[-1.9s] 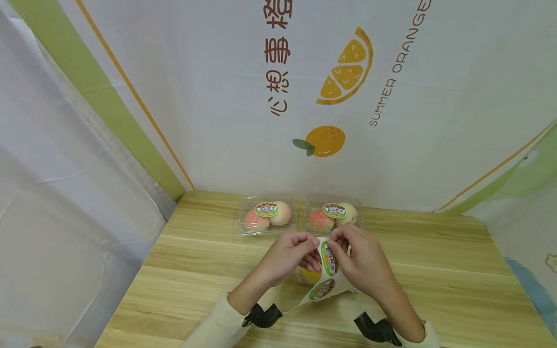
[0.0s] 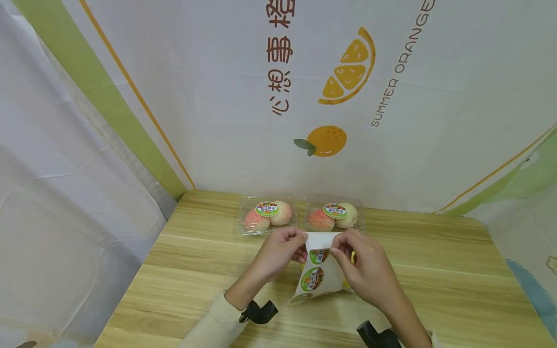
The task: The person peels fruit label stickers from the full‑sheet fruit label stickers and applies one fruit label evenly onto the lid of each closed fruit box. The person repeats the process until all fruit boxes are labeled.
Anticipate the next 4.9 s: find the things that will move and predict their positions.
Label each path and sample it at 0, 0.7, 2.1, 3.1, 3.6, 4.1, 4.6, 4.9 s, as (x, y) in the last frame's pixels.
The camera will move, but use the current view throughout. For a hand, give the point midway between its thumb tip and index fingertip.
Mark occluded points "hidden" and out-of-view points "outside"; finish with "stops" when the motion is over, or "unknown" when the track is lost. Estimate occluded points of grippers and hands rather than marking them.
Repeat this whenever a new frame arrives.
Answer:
white sheet of fruit label stickers: (319, 270) (318, 268) (311, 265) (271, 279) (267, 282) stops
oval fruit label sticker: (319, 255) (319, 255) (328, 256) (335, 253) (336, 253) (337, 251) (336, 251) (331, 254)
left hand: (305, 242) (301, 240) (286, 240) (231, 255) (225, 257) (225, 259) (242, 252) (263, 248)
right hand: (328, 252) (329, 255) (338, 257) (345, 252) (346, 252) (347, 250) (345, 250) (341, 252)

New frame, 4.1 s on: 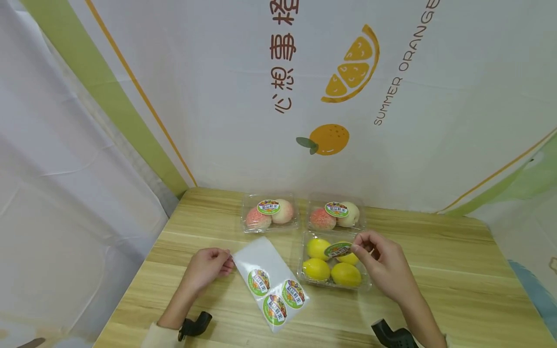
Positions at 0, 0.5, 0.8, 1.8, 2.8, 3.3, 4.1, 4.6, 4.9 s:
oval fruit label sticker: (339, 249) (338, 250) (333, 253) (330, 256) (329, 250) (327, 234) (331, 233) (335, 240) (336, 239)
left hand: (226, 257) (243, 250) (265, 246) (324, 252) (321, 245) (315, 226) (314, 234) (319, 246) (318, 241)
right hand: (349, 249) (347, 249) (342, 251) (333, 254) (335, 247) (327, 247) (341, 240) stops

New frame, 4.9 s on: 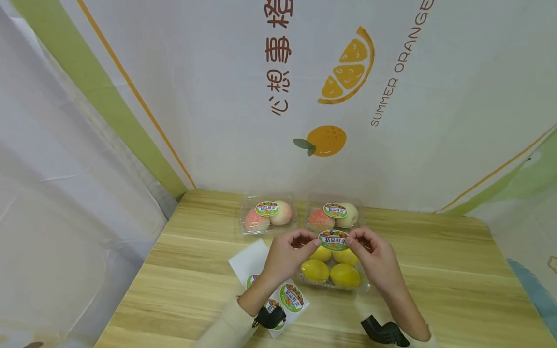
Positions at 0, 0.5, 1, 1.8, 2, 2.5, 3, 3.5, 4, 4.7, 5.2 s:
oval fruit label sticker: (334, 240) (337, 241) (338, 246) (335, 253) stops
left hand: (316, 242) (320, 244) (321, 246) (319, 254) (319, 254) (318, 254) (318, 254) (317, 254) (317, 254) (315, 254) (320, 256)
right hand: (343, 241) (345, 241) (346, 245) (341, 252) (341, 253) (341, 254) (341, 254) (339, 254) (339, 255) (342, 252) (334, 257)

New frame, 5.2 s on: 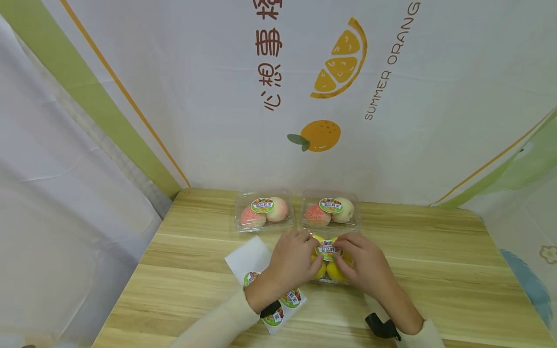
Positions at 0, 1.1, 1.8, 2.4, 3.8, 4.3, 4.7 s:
oval fruit label sticker: (328, 250) (327, 249) (328, 251) (328, 251) (331, 252) (338, 253) (349, 255)
clear plastic box of lemons: (327, 258) (327, 258) (327, 258) (327, 258) (330, 259) (337, 260) (348, 262)
left hand: (316, 252) (322, 268) (309, 267) (294, 257) (297, 260) (304, 261) (313, 263)
right hand: (330, 253) (326, 263) (337, 261) (350, 263) (356, 271) (363, 273) (373, 276)

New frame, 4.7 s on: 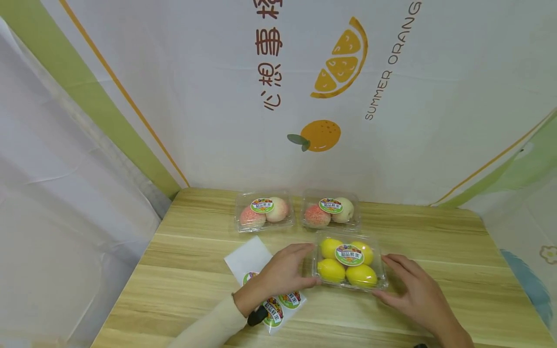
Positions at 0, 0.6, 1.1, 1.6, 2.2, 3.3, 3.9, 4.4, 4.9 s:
oval fruit label sticker: (349, 255) (374, 259) (393, 260) (405, 255) (411, 240) (414, 226) stops
clear plastic box of lemons: (348, 262) (372, 267) (389, 267) (401, 262) (407, 248) (410, 234) stops
left hand: (313, 263) (336, 267) (353, 266) (366, 259) (373, 245) (384, 235) (369, 263) (288, 265) (245, 279)
right hand: (374, 276) (397, 283) (415, 287) (428, 285) (432, 272) (433, 254) (400, 255) (322, 278) (283, 308)

